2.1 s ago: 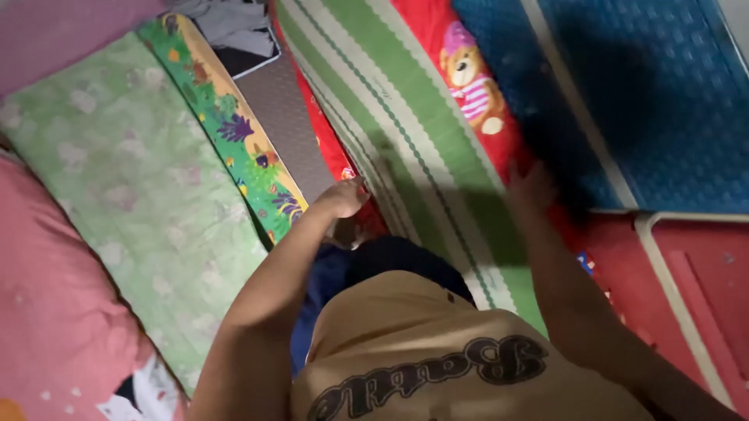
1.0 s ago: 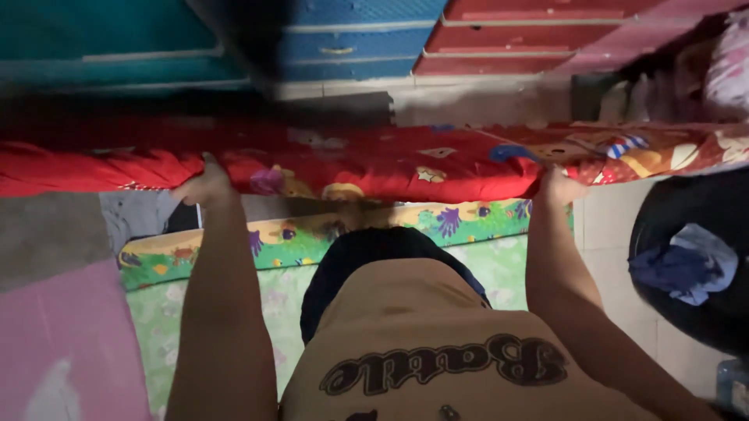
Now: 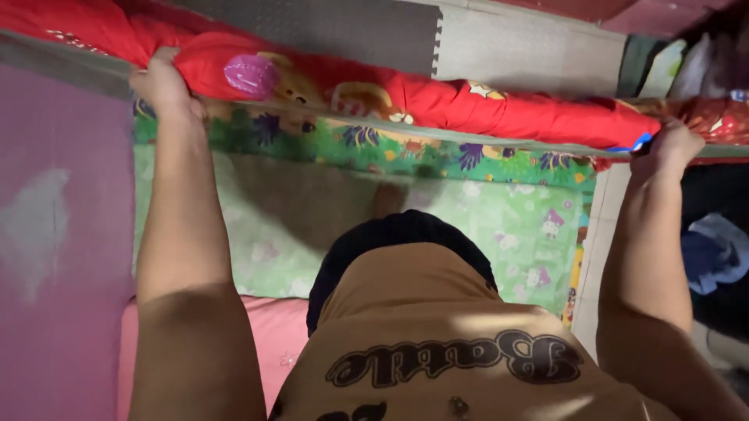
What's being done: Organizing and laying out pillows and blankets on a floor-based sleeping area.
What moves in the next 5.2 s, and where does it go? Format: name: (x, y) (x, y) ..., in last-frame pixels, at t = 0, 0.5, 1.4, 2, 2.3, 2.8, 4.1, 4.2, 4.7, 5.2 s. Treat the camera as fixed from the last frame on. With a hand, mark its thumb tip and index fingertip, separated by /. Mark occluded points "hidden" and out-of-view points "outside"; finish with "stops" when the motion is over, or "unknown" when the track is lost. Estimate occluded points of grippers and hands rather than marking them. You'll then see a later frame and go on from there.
red teddy bear print mattress: (380, 96) (371, 155) (370, 215) (335, 227) (337, 231) (334, 246) (330, 257) (338, 276) (395, 282) (411, 277)
left hand: (170, 47)/(147, 32) (151, 162)/(126, 149) (186, 224)/(160, 204) (164, 278)/(135, 261) (161, 286)/(129, 277) (174, 320)/(134, 360) (380, 326)/(373, 319) (414, 345)/(407, 329) (561, 377)/(533, 386) (541, 364)/(523, 359)
right hand: (663, 114)/(678, 101) (652, 177)/(661, 170) (560, 274)/(574, 269) (516, 298)/(523, 287) (509, 311)/(521, 303) (483, 331)/(479, 328) (505, 346)/(487, 322) (489, 349)/(468, 329) (482, 383)/(466, 370) (595, 357)/(578, 349)

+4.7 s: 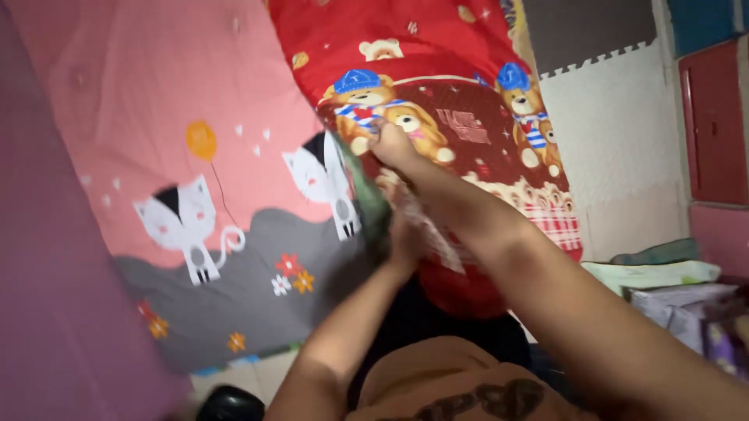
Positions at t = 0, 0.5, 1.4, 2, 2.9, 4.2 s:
red teddy bear print mattress: (404, 64) (404, 99) (402, 145) stops
left hand: (418, 212)/(398, 185) (387, 243)/(384, 222) (413, 332)/(403, 315) (408, 354)/(401, 339) (445, 351)/(436, 331) (392, 374)/(380, 355)
right hand: (367, 147)/(372, 128) (430, 270)/(426, 257) (478, 319)/(477, 312) (489, 332)/(485, 324) (526, 325)/(521, 316) (473, 352)/(466, 339)

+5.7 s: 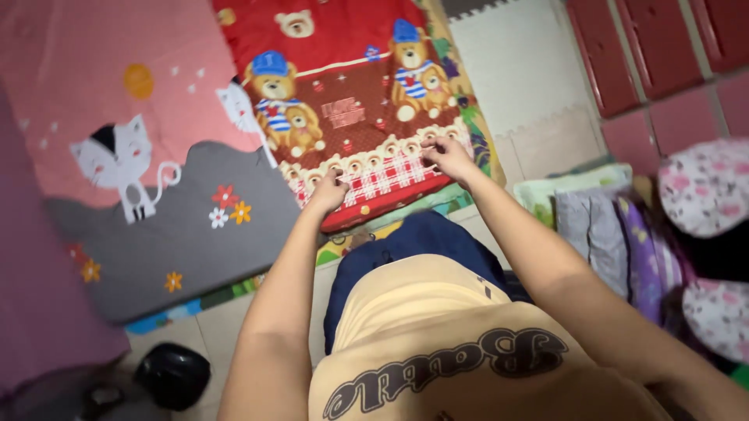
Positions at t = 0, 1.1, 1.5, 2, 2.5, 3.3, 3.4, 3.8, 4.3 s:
small red and black pillow: hidden outside outside outside outside (707, 15) outside outside outside
left hand: (346, 185)/(340, 170) (533, 154)/(536, 141) (612, 141)/(618, 124) outside outside (745, 26)/outside (718, 2)/outside outside outside
right hand: (423, 152)/(420, 145) (590, 188)/(586, 183) (654, 194)/(655, 189) outside outside outside outside/(745, 2) outside outside

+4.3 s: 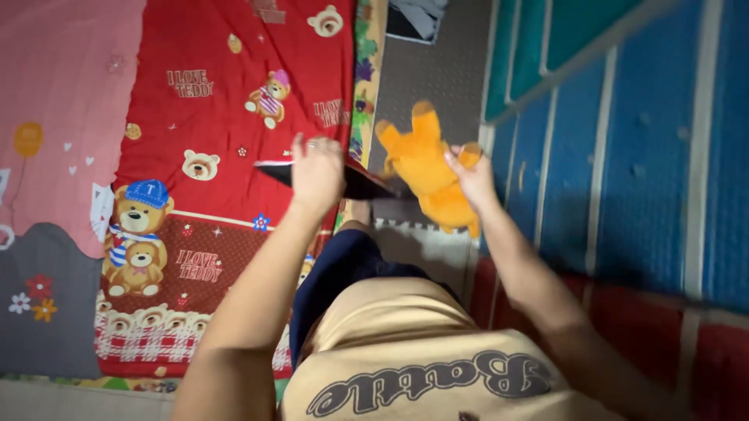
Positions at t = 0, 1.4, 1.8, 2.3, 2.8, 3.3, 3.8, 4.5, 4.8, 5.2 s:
orange plush toy: (431, 167) outside outside outside outside outside outside stops
small red and black pillow: (334, 179) outside outside outside outside stops
left hand: (334, 168)/(334, 148) outside outside outside outside outside outside outside/(317, 3) (330, 46)/(333, 47) (357, 168)/(360, 172)
right hand: (446, 154)/(450, 149) outside outside outside outside outside outside outside/(235, 0) (243, 34)/(244, 38) (270, 162)/(272, 164)

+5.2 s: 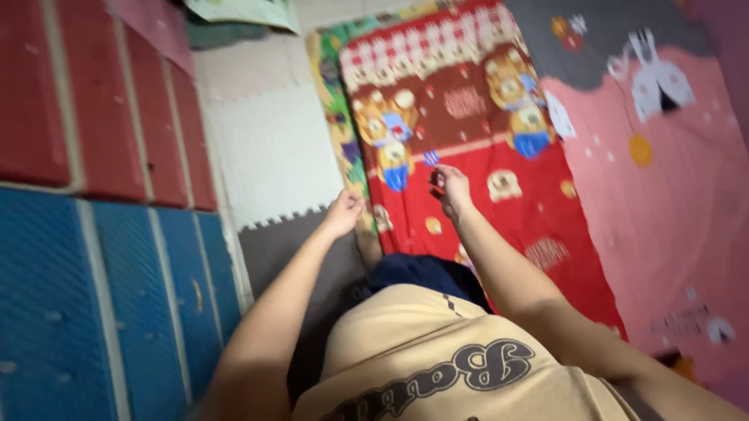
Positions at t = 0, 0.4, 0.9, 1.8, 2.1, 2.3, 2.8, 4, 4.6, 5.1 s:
floral U-shaped pillow: hidden hidden outside outside outside outside outside (463, 290) (554, 325) (655, 320)
left hand: (363, 198)/(359, 198) (289, 109)/(290, 110) (220, 2)/(221, 7) outside outside outside outside (457, 175)/(507, 174) (563, 229)/(589, 221) (721, 252)/outside
right hand: (440, 164)/(439, 164) (330, 66)/(330, 70) outside outside outside outside outside (504, 296)/(520, 311) (657, 360)/(677, 369) outside

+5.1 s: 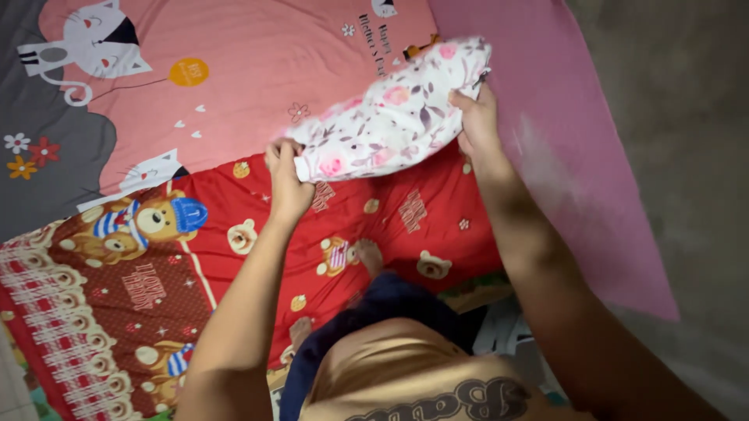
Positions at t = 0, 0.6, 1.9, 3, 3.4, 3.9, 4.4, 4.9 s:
floral U-shaped pillow: (392, 119) (379, 87) stops
left hand: (312, 170)/(301, 154) (338, 177)/(342, 143) outside outside outside outside outside outside
right hand: (450, 97)/(456, 76) (469, 121)/(484, 113) outside/(184, 413) outside outside outside outside outside

